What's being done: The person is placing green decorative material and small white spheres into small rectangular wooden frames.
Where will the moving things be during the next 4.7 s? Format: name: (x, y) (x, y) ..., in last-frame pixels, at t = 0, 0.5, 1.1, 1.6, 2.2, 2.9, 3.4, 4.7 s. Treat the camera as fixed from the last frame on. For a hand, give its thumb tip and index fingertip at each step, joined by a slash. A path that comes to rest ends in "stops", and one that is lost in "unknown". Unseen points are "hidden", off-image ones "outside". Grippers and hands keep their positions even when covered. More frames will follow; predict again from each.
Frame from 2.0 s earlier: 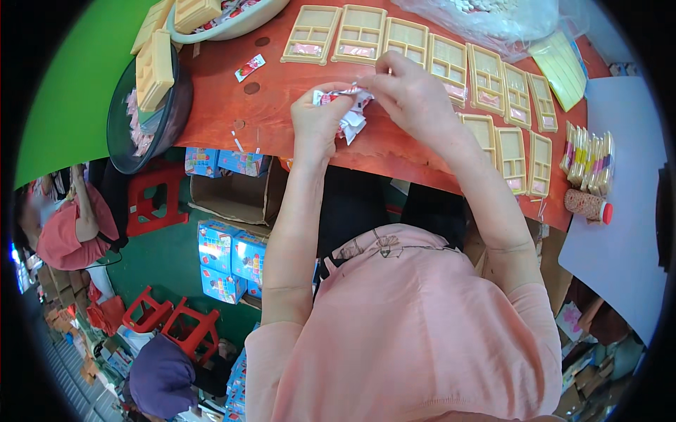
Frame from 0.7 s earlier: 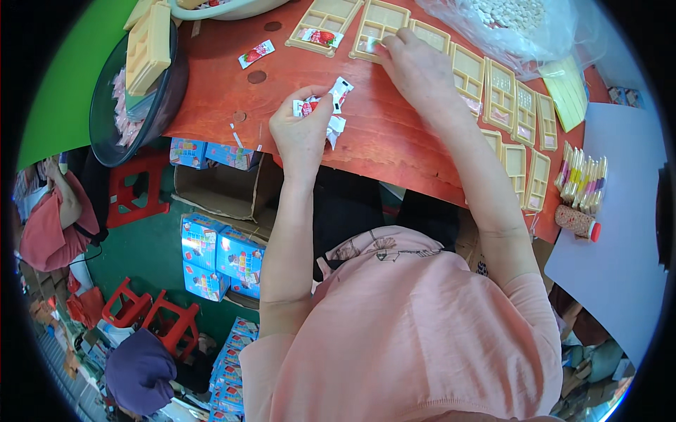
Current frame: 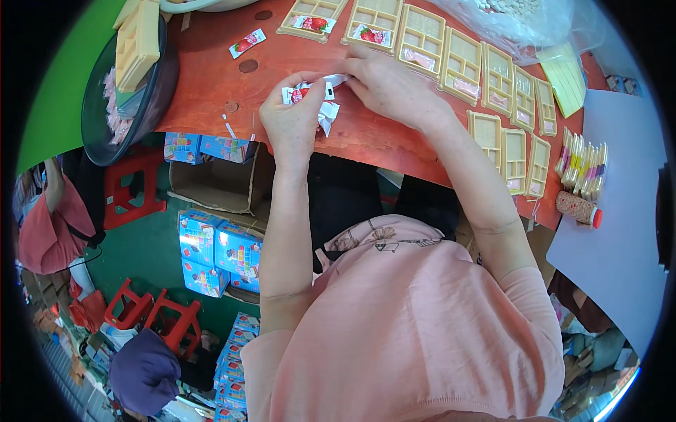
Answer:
bunch of strawberry sachets: (315, 103) (335, 103) (329, 103) (338, 99) (408, 116) (435, 130) (445, 139) (447, 134)
strawberry sachet: (334, 80) (371, 82) (412, 58) (422, 62) stops
strawberry sachet: hidden hidden hidden (368, 108) (463, 78) (467, 89) stops
strawberry sachet: hidden hidden hidden hidden hidden (473, 118) (490, 95) (494, 97)
left hand: (321, 80)/(317, 74) (344, 88)/(339, 77) (336, 83)/(329, 73) (339, 68)/(325, 61) (399, 76)/(405, 77) (443, 94)/(449, 94) (464, 110)/(457, 104) (467, 106)/(465, 101)
right hand: (354, 80)/(343, 70) (385, 86)/(386, 80) (428, 72)/(415, 58) (369, 121)/(364, 85) (478, 76)/(475, 73) (481, 116)/(476, 106) (498, 94)/(502, 87) (512, 105)/(512, 98)

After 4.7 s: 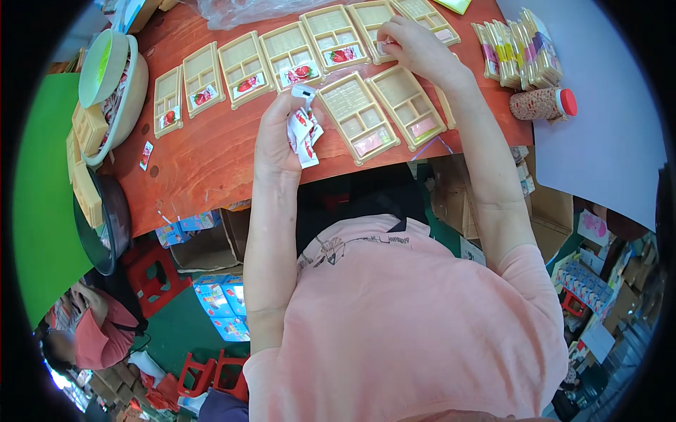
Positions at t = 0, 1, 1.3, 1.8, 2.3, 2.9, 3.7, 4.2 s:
bunch of strawberry sachets: (303, 129) (332, 126) (331, 123) (375, 122) (373, 120) (373, 106) (349, 181) (329, 170)
strawberry sachet: hidden hidden hidden (368, 84) (460, 109) stops
left hand: (302, 91)/(304, 86) (336, 90)/(330, 79) (330, 89)/(325, 73) (383, 84)/(359, 60) (388, 79)/(378, 67) (374, 71)/(365, 67) (351, 139)/(346, 135) (321, 130)/(323, 130)
right hand: (385, 45)/(381, 38) (449, 31)/(447, 26) (453, 36)/(445, 31) (389, 85)/(386, 75) (473, 111)/(474, 106) (399, 140)/(407, 126) (438, 134)/(426, 124) (432, 137)/(418, 127)

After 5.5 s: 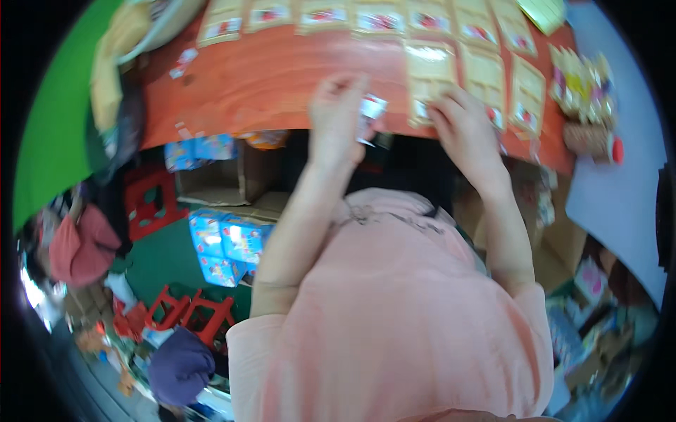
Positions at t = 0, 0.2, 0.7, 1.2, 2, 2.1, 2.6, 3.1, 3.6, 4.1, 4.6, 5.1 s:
bunch of strawberry sachets: (370, 114) (310, 97) (199, 77) hidden hidden hidden hidden hidden hidden hidden hidden hidden
strawberry sachet: (425, 110) (436, 111) stops
strawberry sachet: (183, 63) (183, 63) (192, 53) hidden hidden hidden hidden hidden hidden hidden hidden hidden
beige compartment tray: (224, 18) (224, 18) (224, 18) (224, 18) (224, 18) (224, 18) (232, 12) (233, 11) (238, 14) stops
handful of white pellets: hidden hidden hidden hidden hidden hidden hidden outside outside outside (234, 3) (229, 6)
left hand: (362, 76)/(357, 78) (297, 64)/(293, 66) (193, 53)/(190, 58) outside/(162, 13) (345, 8)/(340, 4) (315, 2)/outside (255, 21)/(226, 25) (258, 24)/(231, 24) (251, 34)/(229, 22) (258, 31)/(231, 20) stops
right hand: (434, 111)/(436, 104) (449, 106)/(450, 100) (370, 149)/(364, 139) (334, 161)/(326, 150) outside outside outside outside outside (247, 5)/outside (239, 5)/(239, 2) (237, 9)/(239, 5)

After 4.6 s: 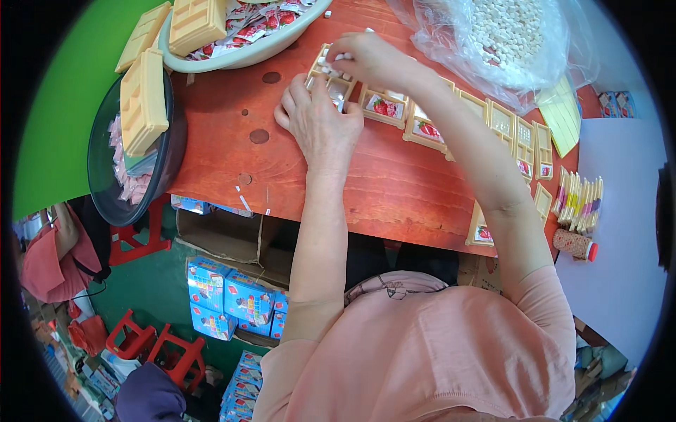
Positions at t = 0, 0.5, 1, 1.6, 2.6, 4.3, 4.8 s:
handful of white pellets: hidden hidden hidden hidden hidden (480, 50) (457, 45)
left hand: (344, 106)/(323, 77) (344, 105)/(323, 77) (343, 104)/(321, 79) (343, 104)/(320, 78) (352, 94)/(328, 75) (393, 125)/(388, 111) (391, 121)/(387, 110)
right hand: (334, 64)/(329, 57) (327, 66)/(326, 60) (334, 41)/(334, 37) (340, 49)/(338, 43) (383, 59)/(377, 51) (470, 51)/(468, 38) (454, 48)/(445, 42)

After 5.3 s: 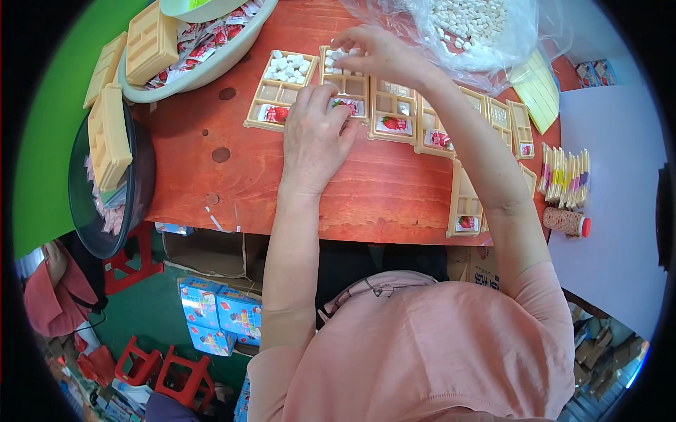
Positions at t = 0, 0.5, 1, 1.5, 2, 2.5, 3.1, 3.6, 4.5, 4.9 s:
handful of white pellets: hidden hidden hidden hidden (429, 22) (445, 35) (387, 87) stops
left hand: (350, 121)/(345, 114) (352, 122)/(342, 117) (356, 121)/(342, 117) (362, 115)/(349, 111) (392, 151)/(396, 138) (387, 141)/(390, 136) (390, 147)/(386, 145) (387, 146)/(383, 145) (386, 145)/(381, 146) (391, 147)/(383, 142)
right hand: (341, 61)/(338, 46) (335, 32)/(337, 28) (349, 62)/(348, 55) (447, 4)/(443, 7) (427, 27)/(431, 18) (440, 21)/(439, 18) (381, 92)/(381, 80) (408, 83)/(404, 74) (392, 63)/(391, 54) (421, 24)/(434, 13)

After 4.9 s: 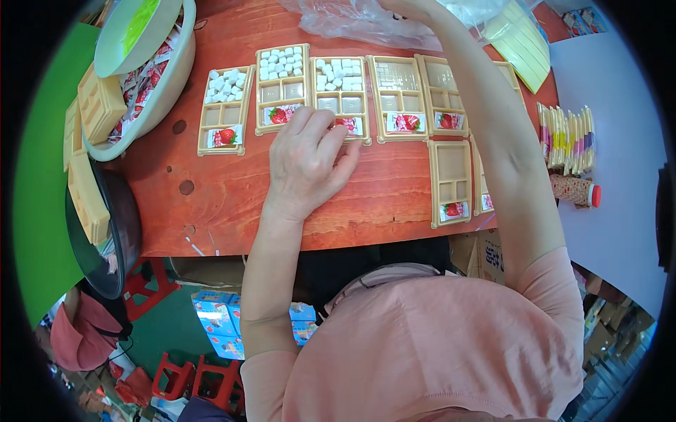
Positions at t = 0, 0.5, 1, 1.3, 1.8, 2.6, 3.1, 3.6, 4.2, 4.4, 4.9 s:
handful of white pellets: hidden hidden (424, 11) (346, 56) (369, 50) (421, 73) (401, 52) (397, 74) stops
handful of white pellets: hidden hidden hidden hidden hidden hidden hidden hidden hidden outside (412, 23)
left hand: (352, 141)/(340, 139) (364, 132)/(354, 118) (330, 72)/(325, 64) (309, 72)/(305, 64) (314, 65)/(309, 54) (320, 68)/(318, 62) (384, 113)/(379, 103) (403, 139)/(405, 128) (378, 119)/(380, 113) (381, 103)/(383, 99) (411, 148)/(410, 127)
right hand: outside outside outside (333, 48)/(329, 55) (358, 39)/(339, 39) (415, 57)/(396, 57) (393, 59)/(388, 52) (422, 16)/(413, 12) (375, 1)/outside (383, 3)/outside (404, 28)/(398, 19)

